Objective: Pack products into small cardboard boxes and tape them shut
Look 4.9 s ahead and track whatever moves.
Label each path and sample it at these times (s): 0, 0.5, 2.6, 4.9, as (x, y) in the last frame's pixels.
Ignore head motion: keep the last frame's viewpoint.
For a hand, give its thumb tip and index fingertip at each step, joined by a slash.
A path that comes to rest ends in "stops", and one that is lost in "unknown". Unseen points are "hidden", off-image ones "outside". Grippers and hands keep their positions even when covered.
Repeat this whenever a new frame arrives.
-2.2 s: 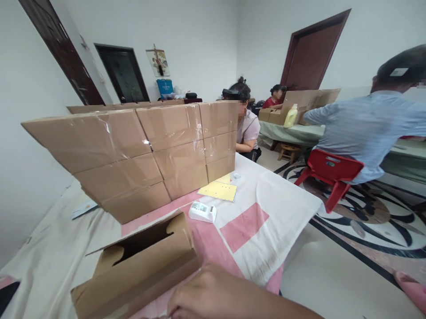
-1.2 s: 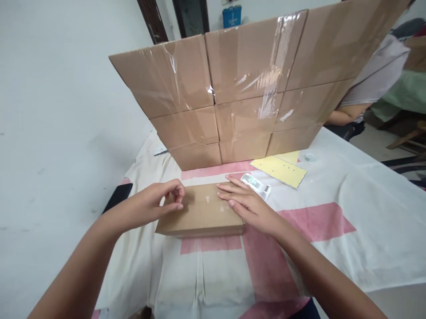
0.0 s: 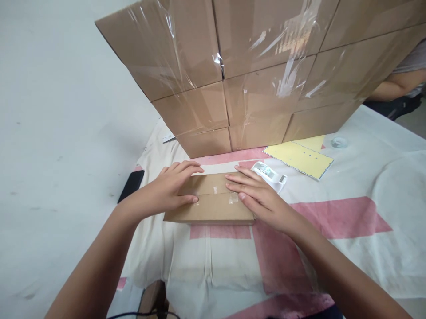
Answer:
left hand: (199, 195)/(204, 176) (200, 187)/(205, 175) (152, 224)/(160, 223) (300, 155)/(297, 155)
right hand: (239, 194)/(223, 186) (237, 215)/(226, 189) unknown

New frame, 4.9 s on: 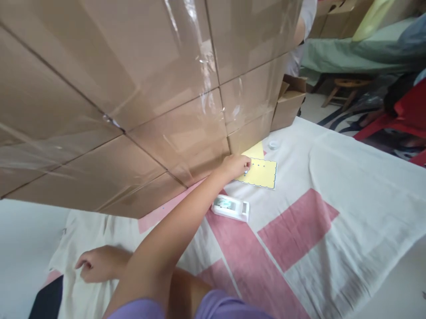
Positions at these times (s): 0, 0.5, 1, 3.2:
left hand: (248, 169)/(247, 169) (216, 171)/(217, 175) (190, 202)/(192, 205) (53, 232)/(61, 222)
right hand: (81, 276)/(81, 273) (79, 253)/(84, 260) (69, 282)/(90, 276) (89, 241)/(80, 242)

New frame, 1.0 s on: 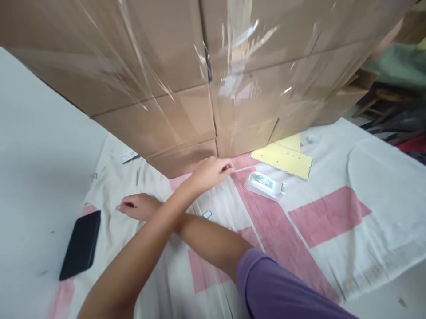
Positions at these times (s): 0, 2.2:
left hand: (231, 172)/(231, 176) (111, 168)/(114, 162)
right hand: (112, 216)/(128, 215) (133, 185)/(125, 185)

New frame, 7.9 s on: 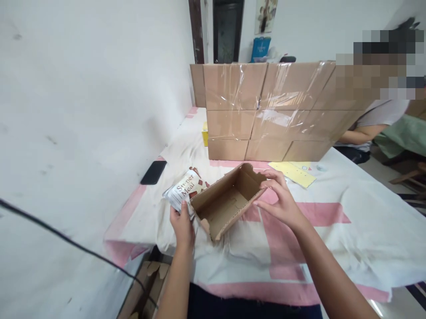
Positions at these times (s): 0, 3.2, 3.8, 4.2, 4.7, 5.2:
small brown cardboard box: (228, 201) (256, 192) (256, 195) (237, 189) (233, 186) (233, 186)
Super Meal snack pouch: (186, 191) (262, 181) hidden hidden hidden hidden
left hand: (186, 199)/(181, 195) (224, 194)/(208, 169) (257, 205)/(257, 185) (240, 194)/(236, 175) (235, 191)/(230, 173) (235, 192)/(231, 174)
right hand: (254, 199)/(259, 189) (284, 196)/(291, 172) (285, 191)/(278, 188) (307, 188)/(297, 184) (280, 177)/(278, 179) unknown

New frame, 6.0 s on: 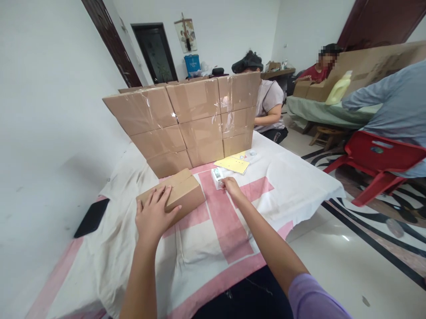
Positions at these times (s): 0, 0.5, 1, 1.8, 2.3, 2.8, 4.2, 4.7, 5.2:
small brown cardboard box: (172, 198) (171, 198) (171, 199) (173, 201) (174, 200) (174, 200) (187, 204) (193, 206) (192, 204)
left hand: (177, 202)/(169, 187) (177, 203)/(169, 188) (177, 204)/(170, 188) (175, 202)/(169, 187) (175, 202)/(172, 187) (175, 203)/(172, 187) (188, 200)/(186, 193) (195, 209)/(196, 200) (199, 207)/(195, 197)
right hand: (217, 178)/(218, 179) (219, 183)/(220, 183) (228, 184)/(229, 188) (220, 178)/(230, 180) (221, 179)/(228, 183) unknown

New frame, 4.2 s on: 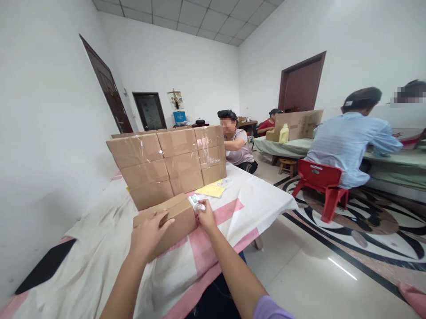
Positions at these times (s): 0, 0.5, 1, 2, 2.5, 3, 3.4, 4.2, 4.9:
left hand: (167, 218)/(166, 215) (173, 227)/(175, 220) (177, 224)/(174, 216) (170, 221)/(165, 214) (163, 222)/(165, 216) (168, 218)/(165, 212) (168, 205)/(168, 196) (162, 197)/(163, 193) (179, 202)/(180, 194)
right hand: (198, 211)/(201, 205) (200, 204)/(208, 199) (194, 195)/(202, 184) (177, 205)/(174, 189) (179, 201)/(178, 189) (178, 205)/(173, 193) (177, 207)/(171, 190) (184, 208)/(179, 203) (187, 208)/(185, 194)

